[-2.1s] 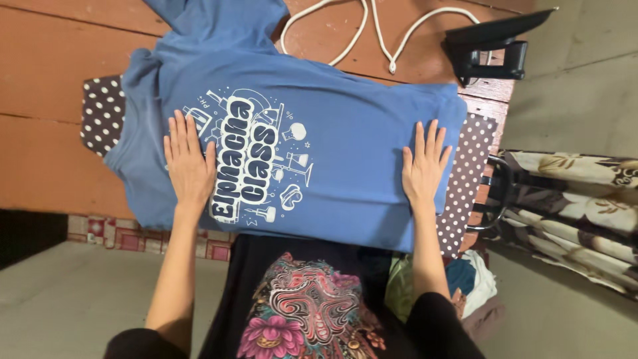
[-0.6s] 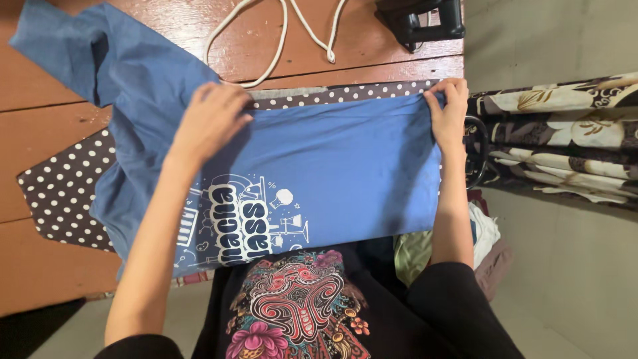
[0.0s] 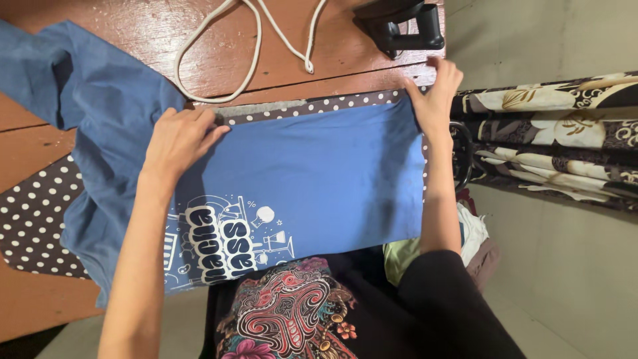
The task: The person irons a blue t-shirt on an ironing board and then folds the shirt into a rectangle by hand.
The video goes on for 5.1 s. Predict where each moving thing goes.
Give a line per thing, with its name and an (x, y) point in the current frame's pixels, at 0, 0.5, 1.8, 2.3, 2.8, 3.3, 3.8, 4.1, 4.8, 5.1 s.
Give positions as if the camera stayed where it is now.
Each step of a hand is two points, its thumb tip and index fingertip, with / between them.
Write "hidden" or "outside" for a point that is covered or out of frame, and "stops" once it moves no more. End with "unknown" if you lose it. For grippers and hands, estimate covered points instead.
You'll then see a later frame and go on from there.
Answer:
blue printed t-shirt: (259, 184) (260, 187) (250, 192) (244, 187) (246, 192) (250, 191) (251, 191) (251, 189) (241, 197) (245, 197)
black iron with white cord: (401, 25) (374, 51) (361, 132) (368, 118) (382, 95) (326, 153) (335, 124) (318, 124) (297, 172) (235, 149)
left hand: (228, 130)/(207, 125) (215, 134)/(196, 134) (291, 103)/(284, 104) (292, 110)/(281, 109) (294, 116)/(282, 113) (277, 118)/(266, 113) (229, 139)/(212, 136) (202, 134)/(182, 134) (175, 139)/(153, 135) (167, 133)/(150, 129)
right hand: (406, 79)/(430, 63) (368, 89)/(387, 70) (340, 137)/(373, 128) (343, 113)/(375, 108) (355, 87)/(386, 74) (304, 179)/(328, 158) (305, 150)/(336, 131) (285, 144)/(315, 127) (256, 195)/(287, 180) (188, 169)/(221, 152)

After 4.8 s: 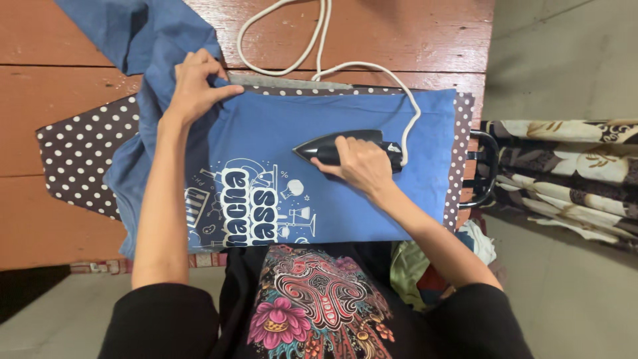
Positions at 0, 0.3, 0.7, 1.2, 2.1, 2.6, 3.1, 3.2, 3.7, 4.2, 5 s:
blue printed t-shirt: (284, 165) (287, 166) (288, 160) (299, 168) (304, 164) (310, 165) (307, 164) (308, 163) (301, 159) (287, 156) (283, 174)
black iron with white cord: (347, 152) (295, 116) (349, 169) (400, 122) (374, 119) (462, 117) (407, 141) (394, 137) (329, 125) (287, 115) (241, 139)
left hand: (240, 92)/(221, 83) (234, 85)/(219, 78) (234, 83)/(221, 73) (321, 105)/(316, 97) (310, 96)/(300, 96) (310, 93)/(299, 94) (279, 103)/(269, 88) (246, 111)/(236, 94) (166, 116)/(153, 116) (138, 140)/(132, 145) (155, 138)/(144, 147)
right hand: (311, 160)/(345, 152) (256, 119)/(291, 111) (315, 184)/(343, 171) (372, 119)/(404, 115) (342, 107)/(370, 111) (453, 84)/(476, 95) (374, 141)/(404, 137) (363, 137)/(393, 130) (294, 126)/(322, 115) (255, 118)/(283, 105) (215, 159)/(236, 137)

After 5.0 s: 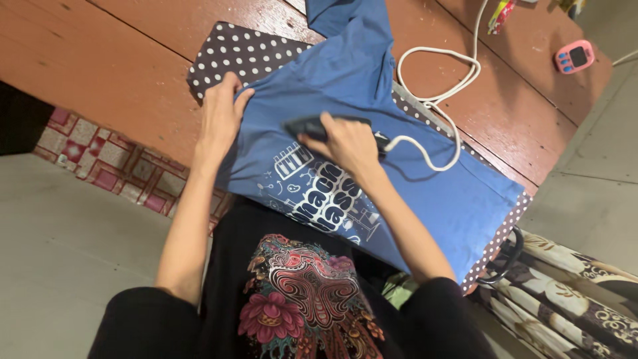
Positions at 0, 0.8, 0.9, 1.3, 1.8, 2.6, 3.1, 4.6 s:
blue printed t-shirt: (349, 184) (364, 184) (371, 161) (364, 180) (376, 168) (358, 183) (376, 178) (376, 178)
black iron with white cord: (334, 135) (312, 126) (309, 117) (356, 133) (306, 93) (294, 110) (401, 156) (502, 254)
left hand: (251, 88)/(236, 90) (233, 103)/(225, 100) (234, 99)/(227, 99) (270, 92)/(263, 84) (245, 91)/(234, 87) (228, 106)/(221, 107) (318, 133)/(316, 105) (395, 189)/(411, 162)
right hand: (300, 139)/(330, 130) (274, 125)/(304, 114) (274, 112)/(305, 106) (324, 128)/(354, 123) (272, 89)/(304, 82) (256, 118)/(284, 102) (372, 152)/(400, 146) (502, 230)/(514, 247)

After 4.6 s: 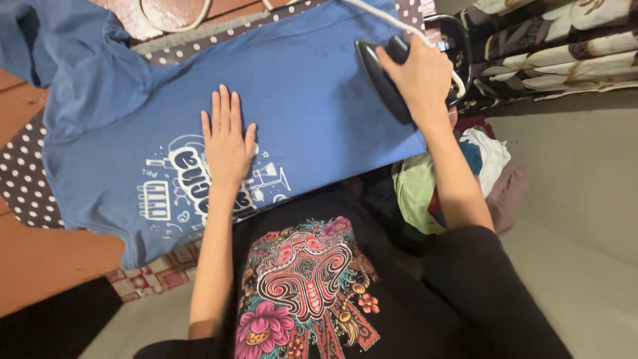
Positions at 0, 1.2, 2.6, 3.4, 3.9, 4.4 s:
blue printed t-shirt: (261, 125) (261, 125) (223, 124) (242, 93) (242, 93) (195, 141)
black iron with white cord: (399, 78) (298, 44) (347, 29) outside outside outside
left hand: (253, 126)/(232, 93) (181, 88)/(154, 61) (132, 60)/(114, 54) (240, 80)/(211, 49) (239, 87)/(208, 56) (170, 120)/(135, 94)
right hand: (373, 58)/(405, 59) (279, 60)/(309, 37) (322, 55)/(352, 41) outside outside (347, 24)/outside

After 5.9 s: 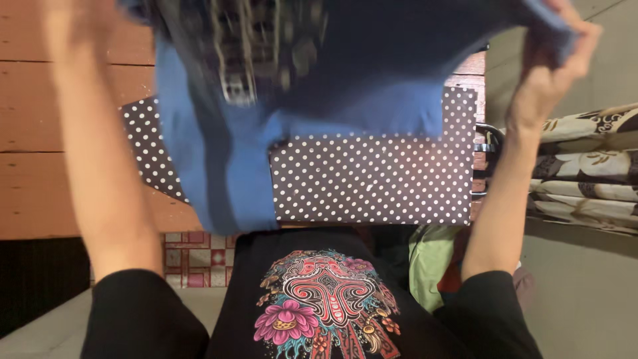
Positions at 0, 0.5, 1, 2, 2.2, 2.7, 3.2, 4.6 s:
blue printed t-shirt: (319, 70) (307, 126) (304, 139) (326, 161) (316, 153) (307, 154) (307, 132) (316, 142)
right hand: (537, 38)/(551, 24) (456, 213)/(454, 197) (456, 210)/(451, 193) (484, 97)/(485, 96) (452, 119)/(458, 114) (438, 111)/(448, 110) (456, 75)/(471, 74) (456, 213)/(460, 207)

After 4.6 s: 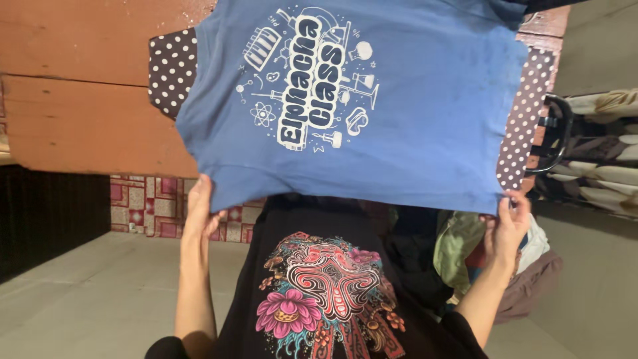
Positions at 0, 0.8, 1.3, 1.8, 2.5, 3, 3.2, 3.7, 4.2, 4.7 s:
blue printed t-shirt: (349, 105) (325, 88) (333, 98) (343, 68) (336, 73) (341, 86) (347, 101) (342, 103) (348, 92) (333, 100)
left hand: (221, 181)/(224, 183) (160, 156)/(174, 146) (187, 233)/(188, 235) (220, 79)/(222, 84) (186, 77)/(165, 83) (171, 122)/(159, 118) (199, 159)/(186, 146) (220, 117)/(204, 109) (218, 147)/(201, 137) (191, 150)/(187, 151)
right hand: (499, 200)/(505, 194) (500, 181)/(503, 167) (492, 202)/(486, 196) (505, 104)/(514, 97) (501, 124)/(504, 120) (519, 144)/(520, 143) (519, 148)/(526, 143) (526, 132)/(543, 122) (512, 153)/(529, 150) (486, 137)/(495, 134)

